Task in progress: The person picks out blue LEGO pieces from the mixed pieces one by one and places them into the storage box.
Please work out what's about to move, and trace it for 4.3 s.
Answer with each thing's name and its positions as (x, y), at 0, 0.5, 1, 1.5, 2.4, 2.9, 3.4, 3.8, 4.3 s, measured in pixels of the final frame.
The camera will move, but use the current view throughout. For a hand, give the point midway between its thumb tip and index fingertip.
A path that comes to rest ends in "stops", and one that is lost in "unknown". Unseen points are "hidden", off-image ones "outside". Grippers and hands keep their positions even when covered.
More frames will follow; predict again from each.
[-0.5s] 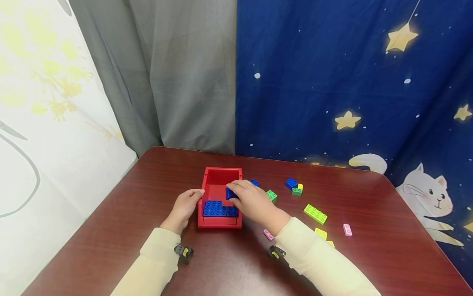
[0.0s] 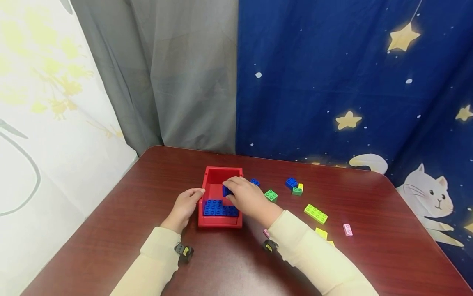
blue square LEGO brick: (226, 191) (225, 192) (226, 195) (226, 198) (225, 200) hidden hidden hidden hidden
right hand: (220, 192) (218, 192) (218, 195) (218, 199) (218, 202) stops

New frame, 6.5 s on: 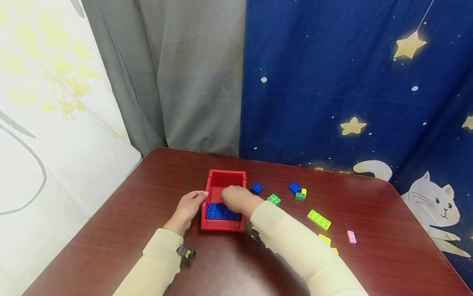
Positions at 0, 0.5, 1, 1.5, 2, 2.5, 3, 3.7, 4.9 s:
right hand: (217, 204) (215, 196) (216, 189) (227, 178) (239, 175) (248, 179) (250, 182) (249, 188) (249, 190)

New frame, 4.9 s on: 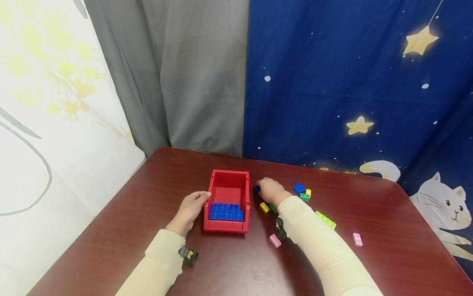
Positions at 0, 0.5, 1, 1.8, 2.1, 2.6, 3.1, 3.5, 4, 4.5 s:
blue square LEGO brick: (258, 189) (259, 187) (261, 182) (253, 176) (247, 176) (239, 178) (230, 182) (224, 186) (220, 188) (219, 191)
right hand: (253, 190) (254, 188) (255, 183) (248, 176) (243, 176) (234, 178) (225, 182) (218, 186) (215, 189) (214, 191)

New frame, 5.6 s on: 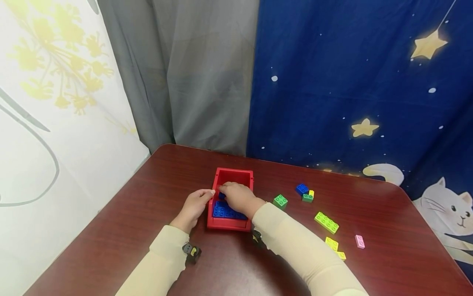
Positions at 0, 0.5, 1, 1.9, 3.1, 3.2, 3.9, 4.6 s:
right hand: (216, 195) (215, 196) (214, 197) (213, 199) (212, 196) (213, 196) (217, 194) (237, 188)

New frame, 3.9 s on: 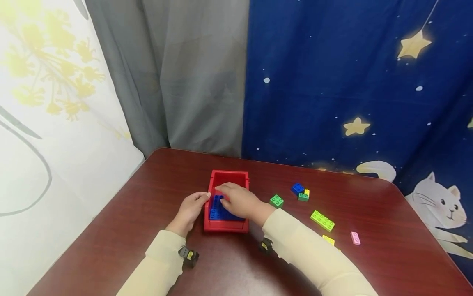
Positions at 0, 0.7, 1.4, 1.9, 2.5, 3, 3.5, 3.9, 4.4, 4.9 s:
right hand: (213, 196) (233, 190) (258, 184) (270, 180) (284, 181) (288, 184) stops

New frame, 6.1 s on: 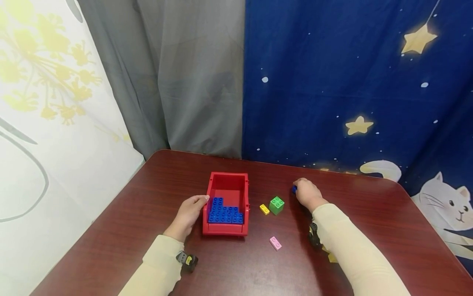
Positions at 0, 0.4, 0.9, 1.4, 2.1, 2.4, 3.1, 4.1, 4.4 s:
blue square LEGO brick: (295, 190) (294, 186) (292, 180) (286, 178) (270, 180) (263, 183) (249, 185) (232, 189) (229, 192)
right hand: (293, 187) (291, 183) (289, 178) (281, 176) (265, 179) (257, 182) (243, 186) (226, 190) (223, 192)

